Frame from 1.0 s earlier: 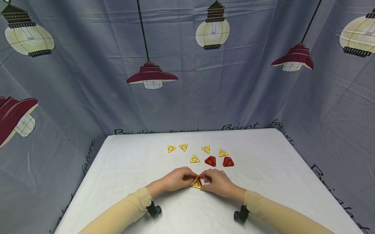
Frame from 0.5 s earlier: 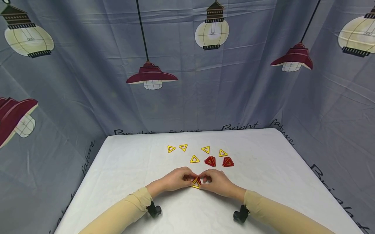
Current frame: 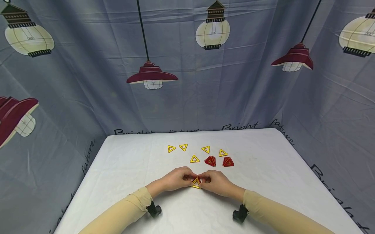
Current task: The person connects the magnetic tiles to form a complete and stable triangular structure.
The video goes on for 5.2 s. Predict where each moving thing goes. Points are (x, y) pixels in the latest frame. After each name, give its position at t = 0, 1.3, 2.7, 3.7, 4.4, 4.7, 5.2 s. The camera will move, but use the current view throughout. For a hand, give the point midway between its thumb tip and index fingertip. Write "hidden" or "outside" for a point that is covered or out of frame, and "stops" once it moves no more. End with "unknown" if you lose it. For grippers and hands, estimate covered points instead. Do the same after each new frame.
yellow and red triangular magnetic tile: (171, 149) (171, 149) (171, 148) (172, 148) (171, 150) (172, 152) (173, 156)
left hand: (199, 182) (196, 180) (173, 147) (173, 149) (173, 151) (174, 152) (178, 158)

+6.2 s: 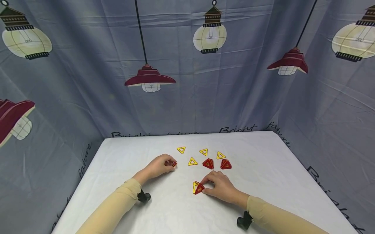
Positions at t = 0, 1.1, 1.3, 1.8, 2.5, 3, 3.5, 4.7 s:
yellow and red triangular magnetic tile: (173, 164) (175, 169) (177, 169) (188, 181) (194, 186) stops
left hand: (179, 167) (179, 171) (181, 172) (194, 183) (200, 188) stops

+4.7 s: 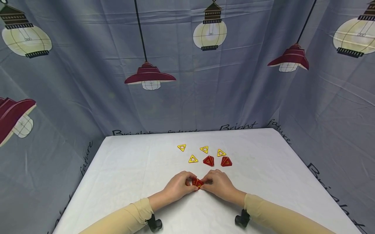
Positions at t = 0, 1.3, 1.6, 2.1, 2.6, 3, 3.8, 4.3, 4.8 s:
red and yellow magnetic tile pyramid: (199, 184) (183, 171) (179, 166) (174, 160) stops
left hand: (201, 185) (185, 172) (180, 167) (175, 160) (173, 159) (177, 158) (200, 170) stops
right hand: (204, 186) (190, 174) (187, 170) (181, 164) (183, 172) (189, 181) (217, 164) (236, 151) (231, 149)

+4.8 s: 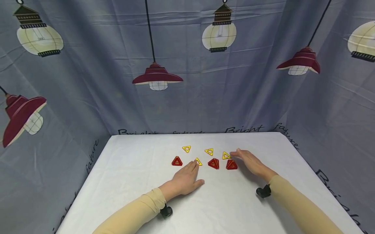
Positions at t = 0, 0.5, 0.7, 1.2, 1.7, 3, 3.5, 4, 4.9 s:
yellow and red triangular magnetic tile: (198, 162) (198, 162) (198, 162) (196, 166) (193, 173) (191, 180) stops
yellow and red triangular magnetic tile: (226, 156) (226, 155) (227, 155) (243, 156) (250, 170) (210, 188) stops
right hand: (238, 152) (234, 152) (236, 152) (249, 159) (256, 174) (215, 193) (212, 190) stops

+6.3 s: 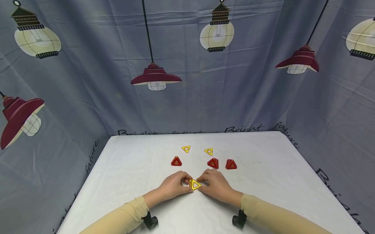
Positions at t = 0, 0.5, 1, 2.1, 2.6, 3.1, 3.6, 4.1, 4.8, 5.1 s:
yellow and red triangular magnetic tile: (190, 183) (191, 184) (183, 186) (176, 185) stops
yellow and red triangular magnetic tile: (196, 185) (195, 185) (187, 187) (180, 185) stops
yellow and red triangular magnetic tile: (186, 149) (186, 149) (186, 149) (186, 149) (186, 149) (186, 149) (185, 148) (187, 155) (191, 170) (195, 177)
left hand: (196, 186) (195, 186) (187, 188) (180, 187) stops
right hand: (201, 186) (200, 187) (193, 187) (185, 186) (188, 177) (190, 157) (188, 155) (190, 163) (196, 182) (201, 189)

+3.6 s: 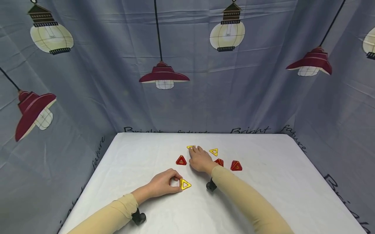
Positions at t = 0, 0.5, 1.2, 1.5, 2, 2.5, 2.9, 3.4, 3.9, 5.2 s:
yellow and red triangular magnetic tile: (191, 148) (192, 154) (197, 170) (200, 177) (211, 184) (219, 185) (219, 185) (219, 184) (217, 184) (213, 185)
right hand: (193, 154) (195, 163) (201, 182) (206, 189) (218, 196) (225, 195) (225, 186) (224, 185) (222, 185) (216, 187)

